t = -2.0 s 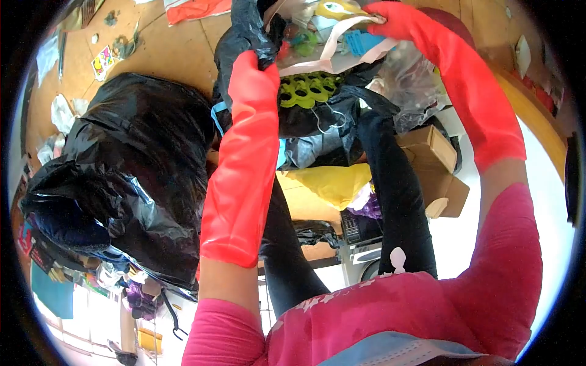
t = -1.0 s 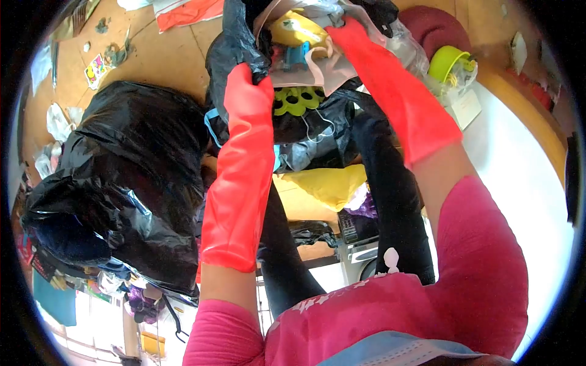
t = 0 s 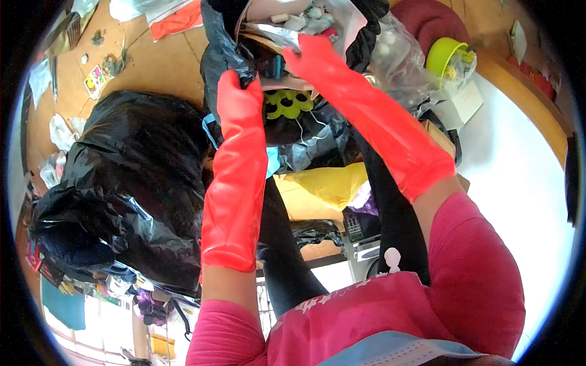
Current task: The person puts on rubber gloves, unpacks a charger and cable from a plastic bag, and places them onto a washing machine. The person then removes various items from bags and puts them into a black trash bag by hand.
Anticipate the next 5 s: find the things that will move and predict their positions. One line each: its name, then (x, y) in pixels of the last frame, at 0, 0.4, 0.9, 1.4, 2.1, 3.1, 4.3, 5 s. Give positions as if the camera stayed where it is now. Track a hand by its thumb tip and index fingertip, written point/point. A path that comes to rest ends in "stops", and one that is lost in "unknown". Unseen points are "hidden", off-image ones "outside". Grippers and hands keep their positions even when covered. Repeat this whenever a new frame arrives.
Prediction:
black trash bag: (279, 101) (278, 102) (250, 97) (257, 100) (249, 104) (252, 115) (230, 121) (245, 110)
pale pink tote bag: (300, 37) (296, 42) (317, 33) (340, 3) (315, 28) (368, 24) (336, 31) (336, 31)
green plastic ring hanger: (288, 103) (288, 103) (288, 103) (288, 103) (288, 103) (293, 36) (302, 64) (302, 64)
dark flat plastic packet: hidden hidden hidden (250, 48) (250, 48) (250, 48) (260, 92) (326, 41)
left hand: (252, 74)/(241, 71) (249, 76)/(240, 71) (174, 94)/(172, 88) (168, 95)/(168, 95) (172, 114)/(173, 110) (169, 141)/(170, 136) (160, 150)/(159, 144) (163, 147)/(165, 143)
right hand: (285, 50)/(294, 39) (348, 29)/(358, 20) (404, 42)/(399, 41) outside (350, 20)/(346, 15) (290, 10)/outside (279, 82)/(282, 78) (368, 19)/(362, 21)

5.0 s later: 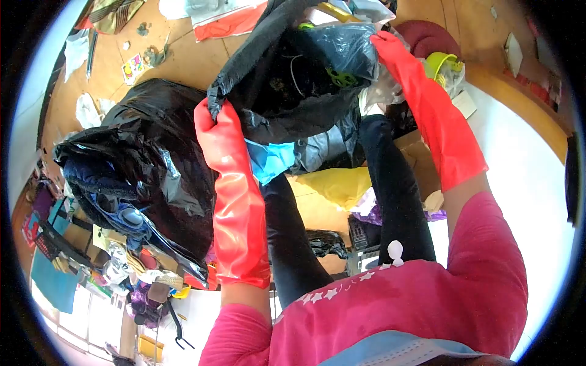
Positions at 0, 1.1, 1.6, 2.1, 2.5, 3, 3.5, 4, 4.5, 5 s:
black trash bag: (284, 82) (287, 84) (290, 86) (292, 85) (294, 83) (297, 86) (282, 92) (277, 90) (268, 91) (272, 90)
dark flat plastic packet: (339, 48) (312, 62) (306, 110) (306, 111) (298, 98) (279, 110) (276, 79) hidden hidden hidden
dark blue shiny packet: hidden hidden hidden hidden hidden hidden hidden hidden (285, 88) (329, 68)
left hand: (219, 98)/(220, 98) (225, 106)/(217, 104) (234, 124)/(227, 120) (238, 127)/(230, 123) (233, 120)/(227, 117) (228, 123)/(221, 119) (217, 114)/(210, 111) (217, 112)/(210, 107) (210, 112)/(203, 108) (205, 113)/(200, 109)
right hand: (369, 35)/(365, 37) (339, 80)/(336, 71) (314, 154)/(310, 150) (316, 159)/(309, 153) (300, 134)/(300, 129) (276, 156)/(271, 147) (293, 74)/(291, 69) (286, 113)/(286, 99) (292, 103)/(292, 96) (342, 66)/(341, 60)

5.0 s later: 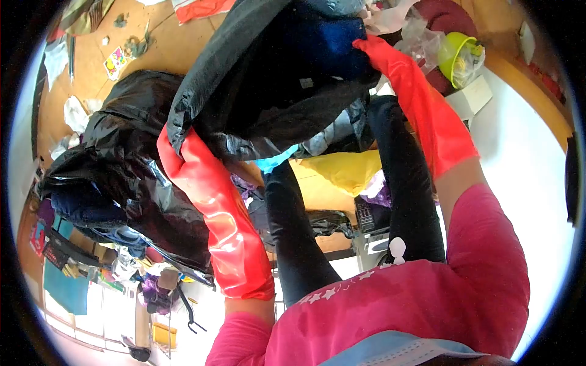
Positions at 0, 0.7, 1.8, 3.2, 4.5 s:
black trash bag: (266, 82) (266, 87) (274, 88) (294, 86) (307, 40)
dark blue shiny packet: (334, 44) (332, 45) (288, 78) hidden hidden
left hand: (182, 123)/(177, 117) (178, 129)/(171, 122) (189, 138)/(181, 127) (194, 135)/(190, 124) (188, 137)/(186, 126)
right hand: (350, 43)/(347, 35) (351, 40)/(352, 31) (319, 123)/(304, 106) (398, 77)/(404, 50) (334, 83)/(348, 87)

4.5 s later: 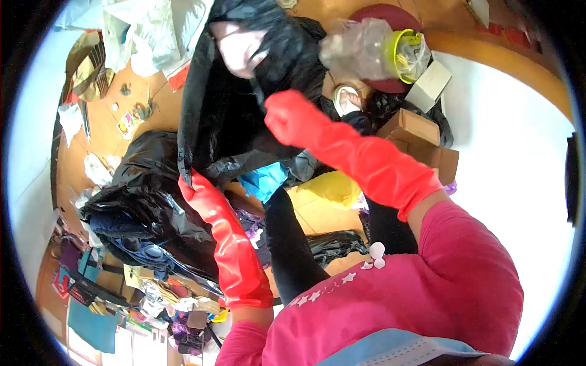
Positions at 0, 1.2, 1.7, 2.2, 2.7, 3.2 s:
black trash bag: (247, 96) (256, 92) (252, 87) (247, 108) (226, 100) (204, 85)
left hand: (189, 172)/(188, 167) (181, 174)/(186, 169) (264, 150)/(255, 137) (303, 158)/(295, 152) (256, 243)/(252, 232) (241, 237)/(232, 224)
right hand: (269, 119)/(280, 118) (325, 86)/(327, 91) (294, 86)/(286, 96) (287, 128)/(291, 114) (255, 123)/(257, 110) (204, 84)/(201, 75)

